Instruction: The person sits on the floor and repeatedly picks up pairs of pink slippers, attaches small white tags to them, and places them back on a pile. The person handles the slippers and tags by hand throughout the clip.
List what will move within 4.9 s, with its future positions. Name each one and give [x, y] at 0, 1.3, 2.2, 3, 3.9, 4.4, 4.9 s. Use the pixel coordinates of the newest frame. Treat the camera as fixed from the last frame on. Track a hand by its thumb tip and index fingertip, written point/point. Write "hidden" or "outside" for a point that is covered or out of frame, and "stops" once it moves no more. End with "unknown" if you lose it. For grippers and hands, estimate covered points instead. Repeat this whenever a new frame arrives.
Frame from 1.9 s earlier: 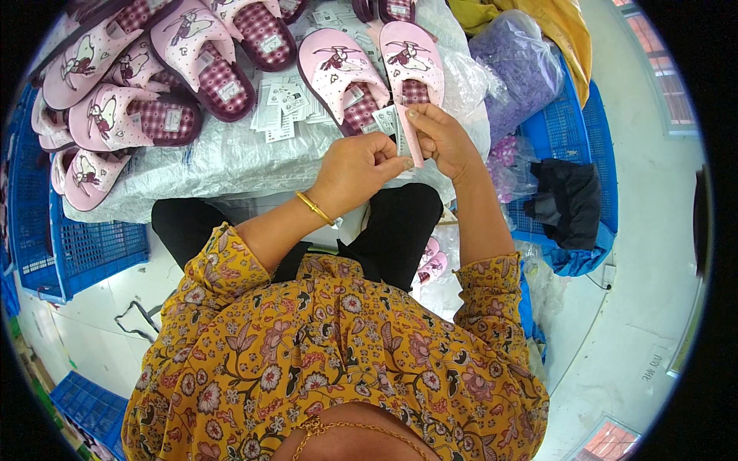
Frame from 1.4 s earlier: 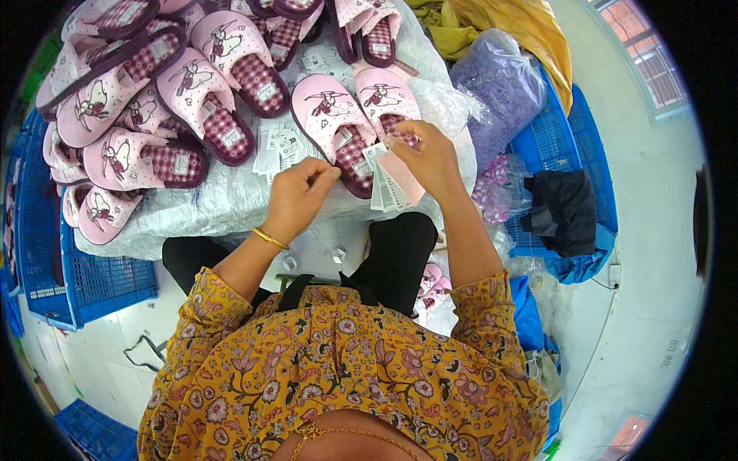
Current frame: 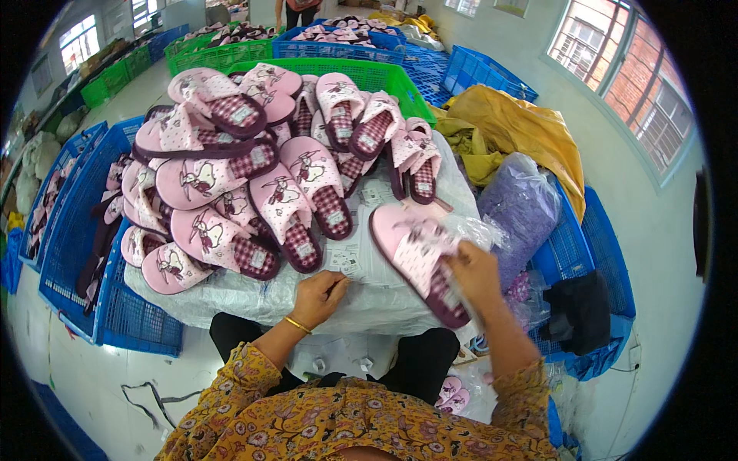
pair of pink slippers: [424, 259] hidden [457, 393] stops
pair of pink slippers: [357, 115] [371, 108] [411, 254] [420, 250] stops
pink card tag: hidden hidden hidden hidden [437, 197] [462, 173] [435, 272]
left hand: [346, 281]/[342, 279] [349, 287]/[343, 286] [331, 267]/[334, 260] [332, 275]/[334, 270] [335, 277]/[339, 273] [333, 274]/[336, 269] [428, 261]/[423, 253]
right hand: [447, 262]/[456, 258] [380, 108]/[388, 110] [421, 255]/[435, 233] [436, 208]/[441, 201] [440, 195]/[441, 198] [467, 177]/[466, 181] [456, 254]/[455, 248]

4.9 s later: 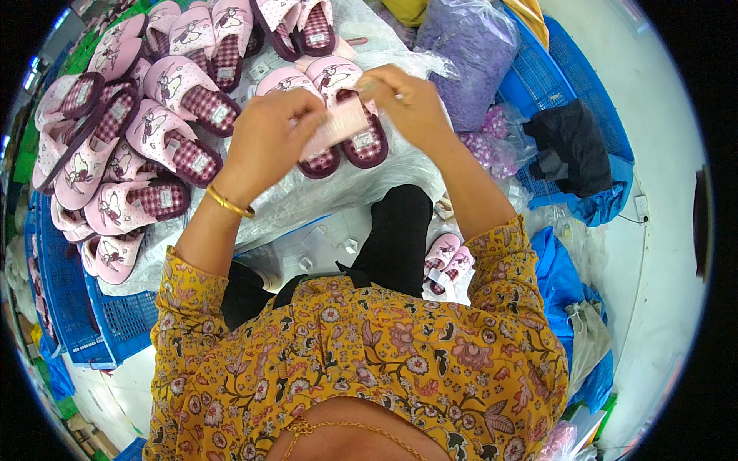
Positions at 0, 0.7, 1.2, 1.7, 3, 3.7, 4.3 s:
pink card tag: [337, 124] [412, 85] [421, 94] [387, 134] [361, 158] [342, 163] [338, 199]
thin tag string: hidden hidden [424, 210] [404, 239] [376, 251] [371, 255] [373, 257]
left hand: [317, 115]/[310, 108] [407, 76]/[404, 79] [410, 84]/[406, 87] [369, 128]/[372, 131] [346, 169]/[352, 169] [326, 175]/[333, 174] [302, 172]/[339, 193]
right hand: [357, 94]/[357, 87] [378, 142]/[376, 135] [417, 166]/[415, 148] [394, 173]/[405, 150] [385, 189]/[387, 180] [371, 193]/[371, 181] [369, 207]/[372, 200]

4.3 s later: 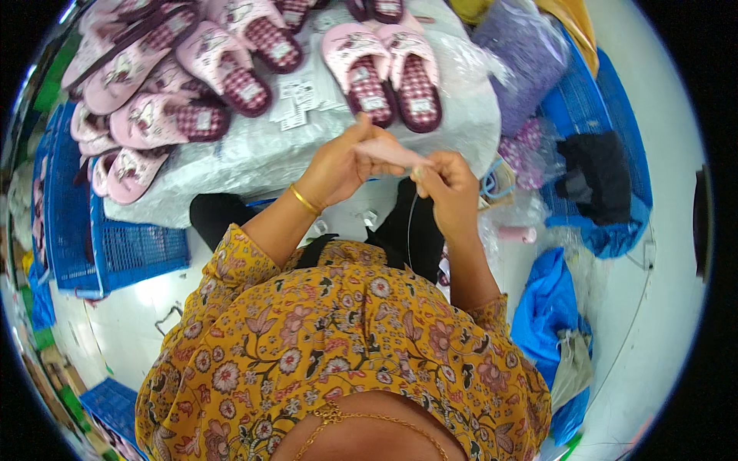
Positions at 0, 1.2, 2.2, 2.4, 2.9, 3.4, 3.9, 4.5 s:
long white folded label tag: hidden hidden [314, 127] [312, 132] [312, 155] [309, 168] [315, 190] [310, 187]
left hand: [362, 117]/[394, 146] [304, 137]/[300, 128] [335, 179]/[325, 168] [318, 170]/[302, 154] [309, 164]/[312, 162] [312, 178]/[310, 178] [314, 173]/[308, 165] [312, 166]/[314, 166]
right hand: [418, 168]/[421, 163] [359, 175]/[362, 169] [333, 139]/[334, 139] [335, 145]/[337, 145] [322, 164]/[323, 158] [323, 170]/[323, 161] [333, 173]/[332, 162] [332, 162]/[336, 155]

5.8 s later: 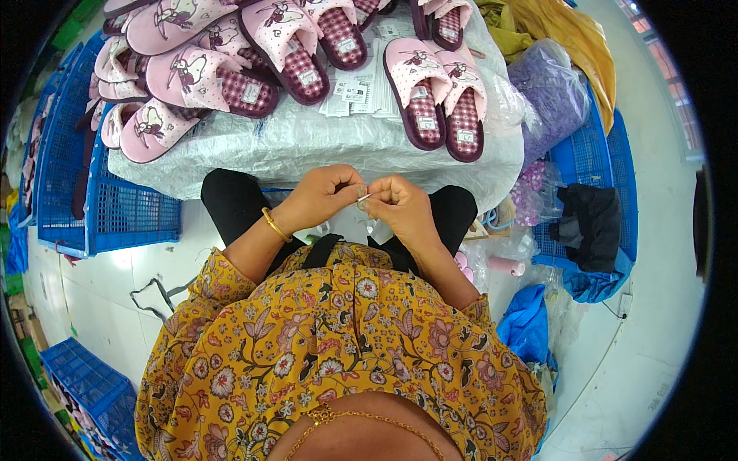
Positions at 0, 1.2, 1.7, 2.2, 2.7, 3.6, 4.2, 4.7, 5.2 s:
thin tag string: [364, 198] [367, 188] [370, 187] [371, 187] [387, 156] hidden hidden hidden hidden
long white folded label tag: [363, 202] [351, 190] [346, 204] [345, 206] [365, 191] [359, 191] [368, 195] [340, 212] [347, 213]
small white square tag: hidden hidden hidden hidden [366, 147] [347, 160] [357, 171] [351, 183] [396, 188]
left hand: [359, 190]/[357, 192] [344, 116]/[341, 111] [359, 112]/[351, 100] [350, 114]/[352, 104] [346, 147]/[357, 139] [344, 165]/[344, 160] [349, 176]/[350, 173] [347, 176]/[343, 175] [358, 132]/[358, 124]
right hand: [364, 203]/[368, 194] [365, 190]/[368, 179] [368, 190]/[370, 178] [370, 190]/[372, 180] [386, 157]/[384, 154] [366, 172]/[370, 157] [365, 176]/[366, 168] [363, 186]/[368, 175] [363, 183]/[364, 176]

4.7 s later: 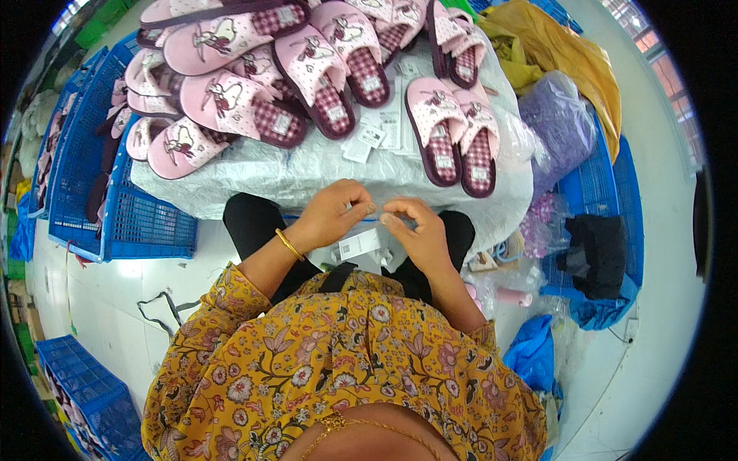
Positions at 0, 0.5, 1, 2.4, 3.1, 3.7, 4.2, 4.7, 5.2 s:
thin tag string: hidden hidden [505, 180] [537, 199] [521, 223] [512, 219] [508, 215] [459, 248] [449, 209]
long white folded label tag: [360, 243] [366, 244] [460, 219] [443, 238] [435, 224] [428, 224] [428, 221] [421, 224] [417, 226]
small white square tag: [371, 216] [414, 222] [462, 230] [456, 224] hidden hidden [446, 213] [443, 221] [450, 220]
left hand: [368, 209]/[364, 208] [381, 169]/[381, 160] [439, 125]/[444, 118] [454, 243]/[464, 216] [434, 233]/[456, 210] [431, 241]/[447, 209] [429, 242]/[440, 218] [427, 234]/[435, 232] [421, 223]/[432, 228]
right hand: [383, 219]/[388, 209] [383, 216]/[383, 209] [509, 177]/[506, 168] [589, 188]/[588, 180] [591, 211]/[589, 207] [578, 209]/[576, 204] [566, 206]/[564, 201] [469, 213]/[470, 206] [463, 208]/[462, 202]

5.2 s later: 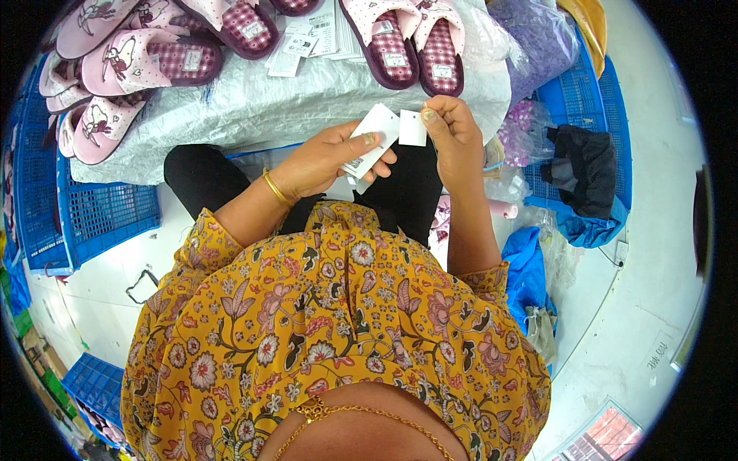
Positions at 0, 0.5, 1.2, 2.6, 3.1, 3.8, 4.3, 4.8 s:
pink card tag: hidden [377, 124] [345, 143] [270, 178] [257, 177] hidden hidden hidden
thin tag string: [409, 115] [403, 114] [407, 155] hidden hidden hidden hidden hidden
long white folded label tag: [371, 139] [373, 129] [345, 144] [271, 181] [259, 178] hidden hidden [349, 142]
small white square tag: [413, 128] [416, 128] [388, 138] [358, 79] [322, 62] hidden hidden hidden
left hand: [375, 135]/[391, 139] [371, 142]/[383, 125] [349, 117]/[369, 133] [279, 100]/[306, 114] [241, 100]/[269, 102] [276, 123]/[295, 121] [289, 110]/[283, 83] [287, 77]/[286, 58]
right hand: [428, 112]/[426, 106] [427, 112]/[424, 106] [399, 121]/[399, 116] [372, 65]/[388, 51] [325, 43]/[330, 35] [303, 82]/[293, 86] [350, 67]/[329, 61] [348, 89]/[331, 84]

